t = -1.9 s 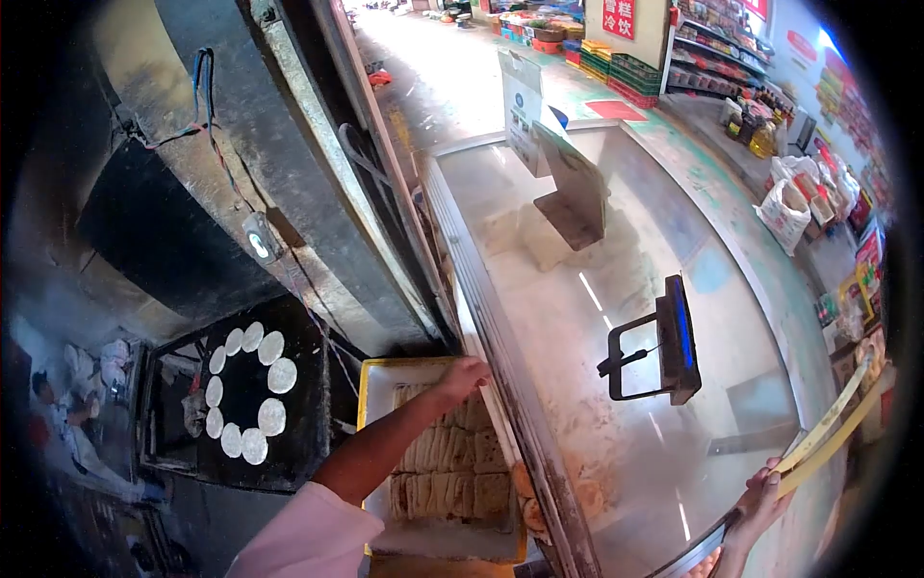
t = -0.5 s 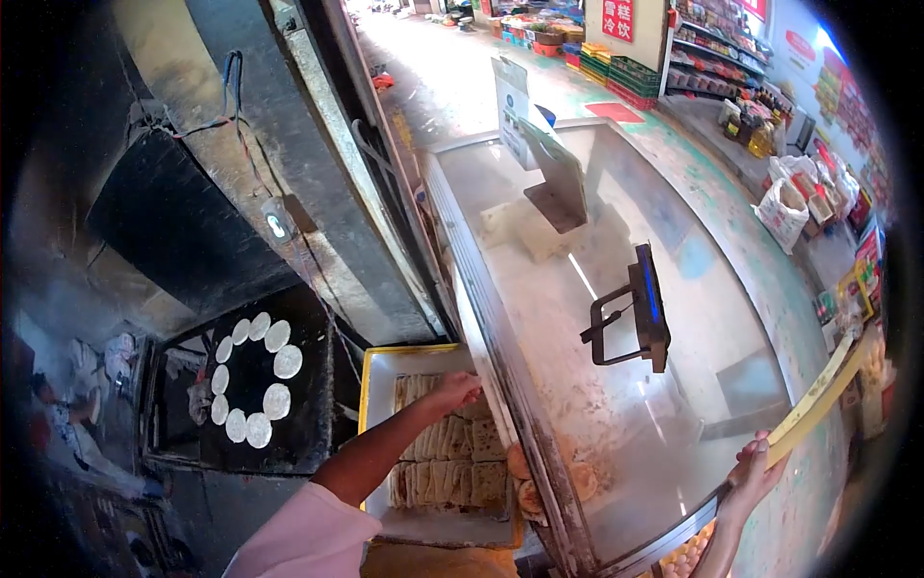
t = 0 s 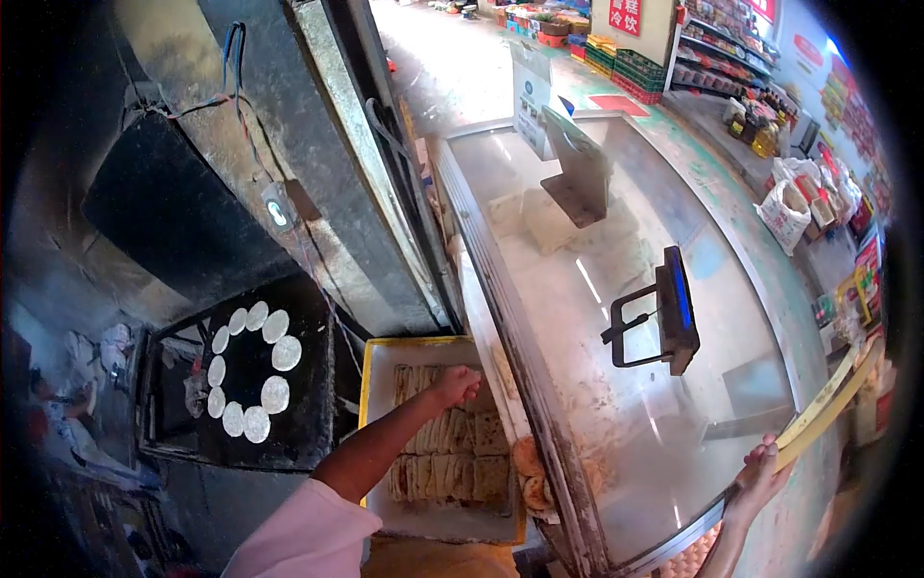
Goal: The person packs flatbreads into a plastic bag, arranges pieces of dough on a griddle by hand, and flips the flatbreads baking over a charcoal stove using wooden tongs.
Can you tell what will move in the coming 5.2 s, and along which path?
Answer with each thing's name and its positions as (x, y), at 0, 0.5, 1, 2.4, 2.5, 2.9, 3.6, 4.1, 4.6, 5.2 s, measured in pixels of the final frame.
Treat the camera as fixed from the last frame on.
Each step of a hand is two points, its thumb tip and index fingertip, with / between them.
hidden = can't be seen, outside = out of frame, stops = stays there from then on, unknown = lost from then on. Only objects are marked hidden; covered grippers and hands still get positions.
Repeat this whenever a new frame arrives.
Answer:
wooden tongs: (826, 405) (825, 405) (824, 408) (824, 408) (823, 407) (819, 415) (815, 422) (845, 376) (838, 352) hidden
stack of pale square flatbreads: (549, 223) (549, 223) (549, 223) (549, 223) (549, 223) (549, 223) (549, 223) hidden hidden (548, 270)
left hand: (478, 373)/(477, 383) (475, 369)/(463, 372) (485, 369)/(490, 379) (468, 380)/(476, 390) (469, 377)/(477, 388) (491, 345)/(496, 349) (511, 250)/(511, 248) (540, 231)/(534, 228) (513, 217)/(509, 207) (544, 261)/(550, 255)
right hand: (775, 444)/(777, 436) (775, 446)/(777, 437) (776, 445)/(777, 436) (775, 446)/(778, 437) (775, 446)/(777, 437) (775, 447)/(780, 433) (780, 450)/(791, 432) (771, 451)/(786, 439) (765, 451)/(778, 441) (764, 466)/(774, 459)

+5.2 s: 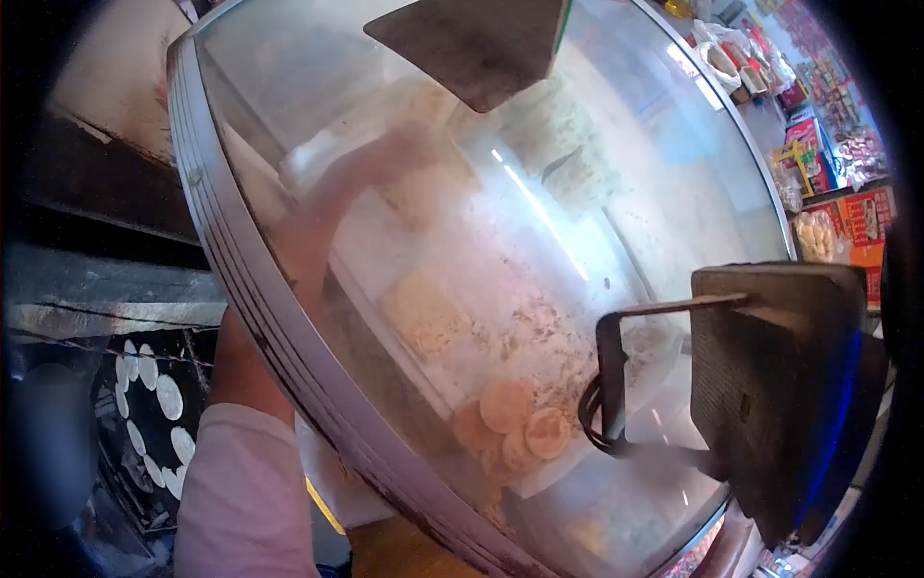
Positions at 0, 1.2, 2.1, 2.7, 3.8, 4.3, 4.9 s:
stack of pale square flatbreads: (430, 181) (448, 145) (496, 288) (486, 310) (494, 329) (493, 337) (496, 340)
left hand: (423, 157)/(431, 144) (465, 110)/(465, 83) (464, 308)/(480, 299) (516, 328)/(523, 293) (452, 313)/(413, 269) (456, 313)/(413, 270) (447, 318)/(469, 299)
right hand: (778, 463)/(786, 442) (775, 455)/(778, 444) (770, 458)/(770, 451) (773, 447)/(810, 405) stops

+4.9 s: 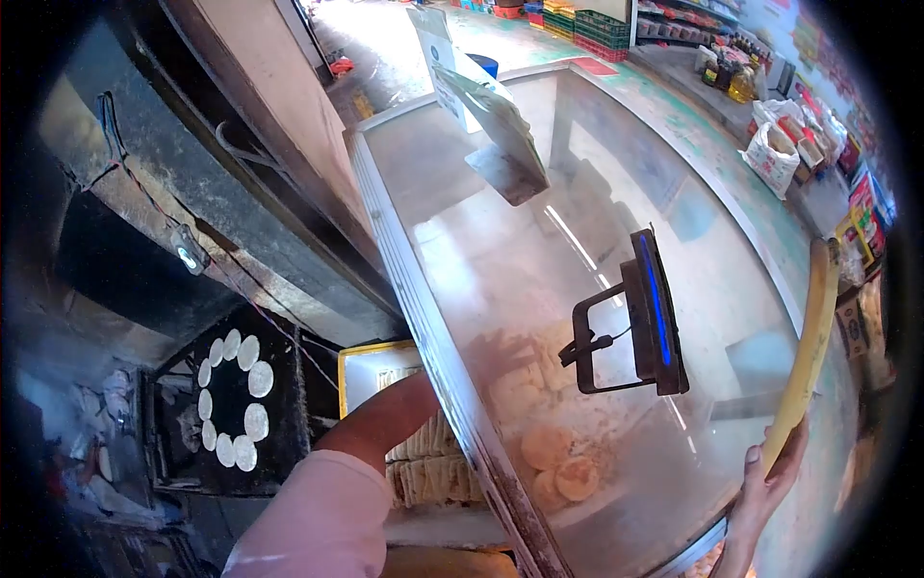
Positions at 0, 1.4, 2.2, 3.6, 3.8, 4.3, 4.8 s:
stack of pale square flatbreads: (534, 364) (531, 337) (531, 342) (520, 337) (523, 339) (523, 353) (523, 353)
left hand: (508, 363)/(527, 350) (562, 373)/(566, 327) (535, 356)/(548, 343) (511, 391)/(532, 355) (526, 395)/(545, 363) (543, 394)/(556, 379) (467, 535)/(474, 516)

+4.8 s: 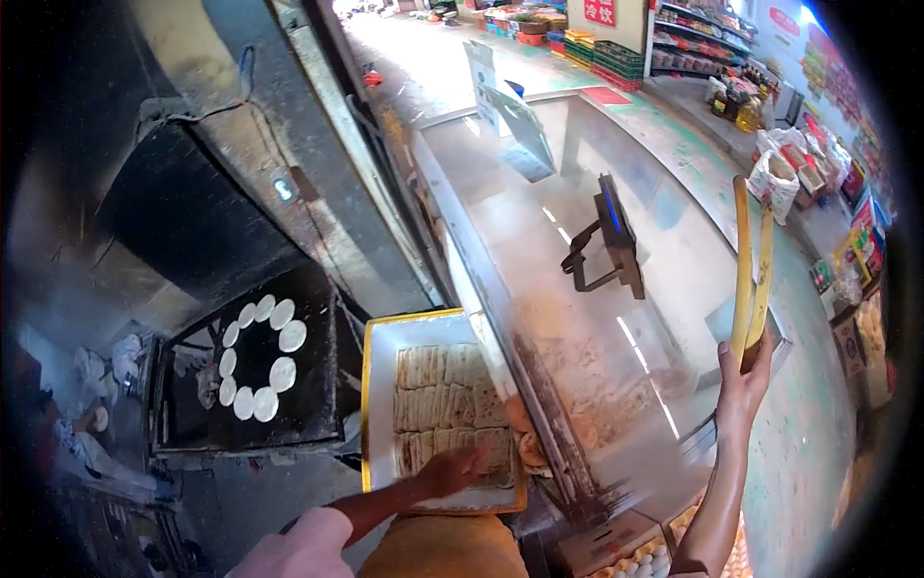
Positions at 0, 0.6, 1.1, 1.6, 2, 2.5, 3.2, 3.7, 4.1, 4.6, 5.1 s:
wooden tongs: (752, 272) (792, 340) (376, 543) outside outside (198, 551) (182, 524) (155, 488) (128, 446) stops
left hand: (479, 468)/(487, 450) (359, 523)/(365, 510) (290, 513)/(298, 509) (278, 559)/(287, 560) outside (189, 561)/(200, 558) (174, 534)/(179, 526) (151, 501)/(147, 484) (129, 456)/(125, 445) (152, 509)/(156, 507) (172, 522)/(178, 518)
right hand: (729, 345)/(757, 321) (757, 366)/(777, 345) (345, 573)/(369, 571) outside outside (181, 561)/(202, 570) (183, 571)/(193, 571) outside (194, 570)/(203, 574) (185, 575)/outside outside

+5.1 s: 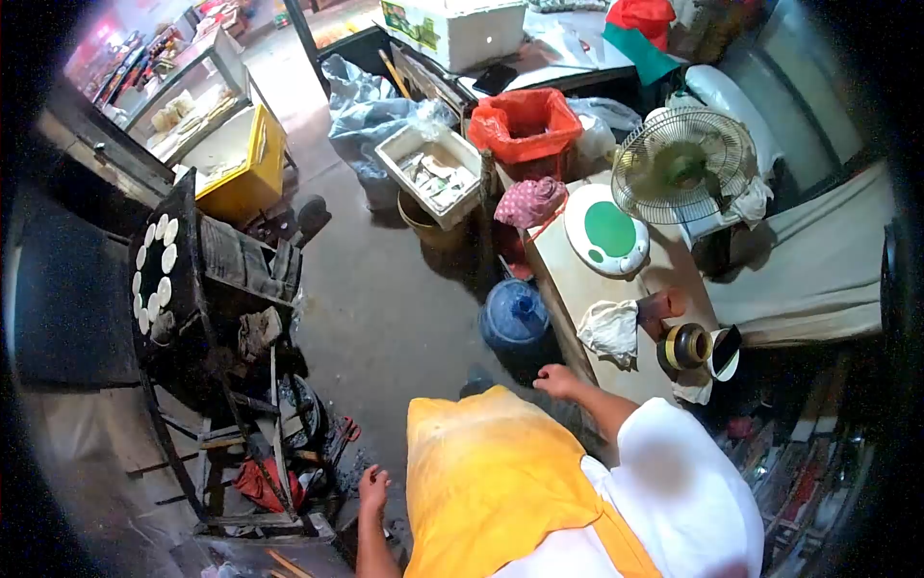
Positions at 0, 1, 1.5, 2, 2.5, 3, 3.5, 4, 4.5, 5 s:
long metal spatula: hidden hidden hidden hidden hidden hidden (450, 78) (426, 73) (397, 151) (299, 207)
left hand: (388, 474)/(381, 466) (354, 416)/(352, 416) (346, 374)/(344, 381) (441, 428)/(439, 439) (391, 466)/(392, 469) (353, 436)/(351, 435) (359, 362)/(356, 367) (357, 356)/(353, 362) (355, 372)/(352, 376) (377, 462)/(379, 464)
right hand: (534, 385)/(540, 377) (466, 252)/(472, 249) (465, 247)/(468, 245) (369, 225)/(369, 227) (426, 270)/(431, 262) (457, 240)/(463, 237) (445, 79)/(448, 88) (450, 81)/(444, 84) (397, 183)/(394, 192) (329, 243)/(328, 244)

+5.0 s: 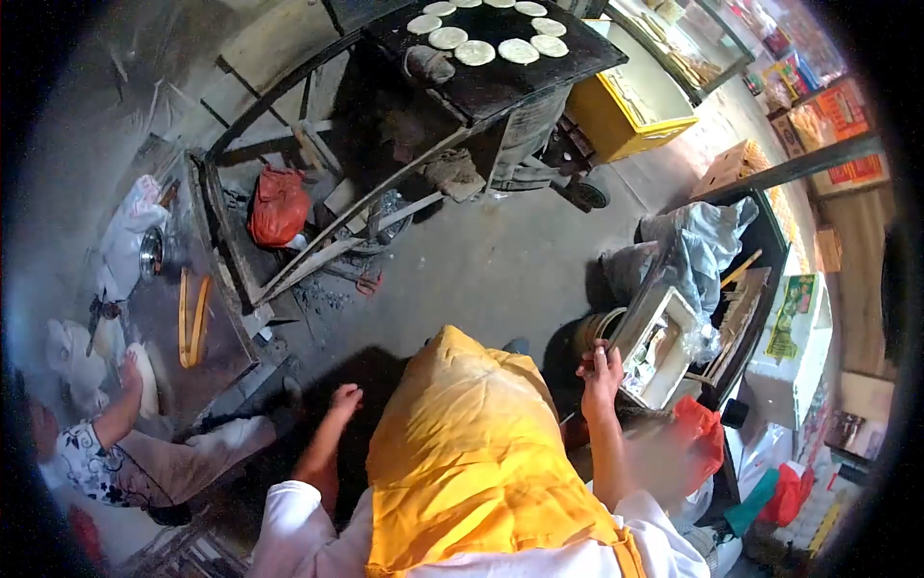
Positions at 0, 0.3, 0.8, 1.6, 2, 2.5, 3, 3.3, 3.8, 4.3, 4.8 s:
wooden tongs: (192, 319) (192, 319) (192, 319) (192, 319) (192, 319) (192, 319) (192, 319) (192, 319) (192, 319) (191, 308) (374, 279)
long metal spatula: (635, 301) (555, 243) (548, 124) (529, 103) (498, 91) (419, 80) (420, 111) (343, 162) (213, 297) (162, 291) (162, 291)
black griddle plate: (491, 35) (491, 35) (491, 35) (491, 35) (481, 42) (435, 68) (357, 117) (326, 136) stops
left hand: (360, 389)/(356, 386) (366, 353)/(366, 369) (426, 189)/(428, 191) (433, 54)/(435, 33) (439, 54)/(436, 52) (370, 93)/(367, 93) (299, 157)/(296, 153) (365, 187)/(374, 187) (202, 329)/(196, 321) (195, 323)/(188, 322) (389, 304)/(389, 291)
right hand: (598, 350)/(595, 344) (567, 317)/(560, 315) (577, 157)/(561, 168) (532, 137)/(527, 146) (498, 129)/(487, 140) (440, 98)/(435, 112) (462, 129)/(454, 147) (396, 178)/(399, 190) (335, 276)/(338, 270) (313, 320)/(314, 308) (398, 322)/(412, 255)

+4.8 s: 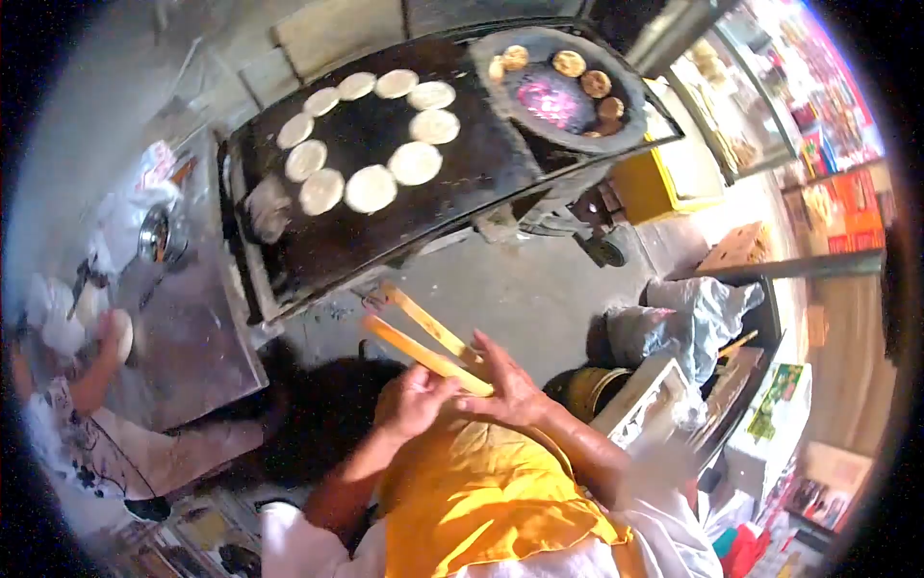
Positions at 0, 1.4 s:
wooden tongs: (430, 344) (615, 68)
left hand: (450, 379)/(450, 363) (486, 298)/(494, 304)
right hand: (464, 404)/(482, 333) (619, 66)/(622, 63)

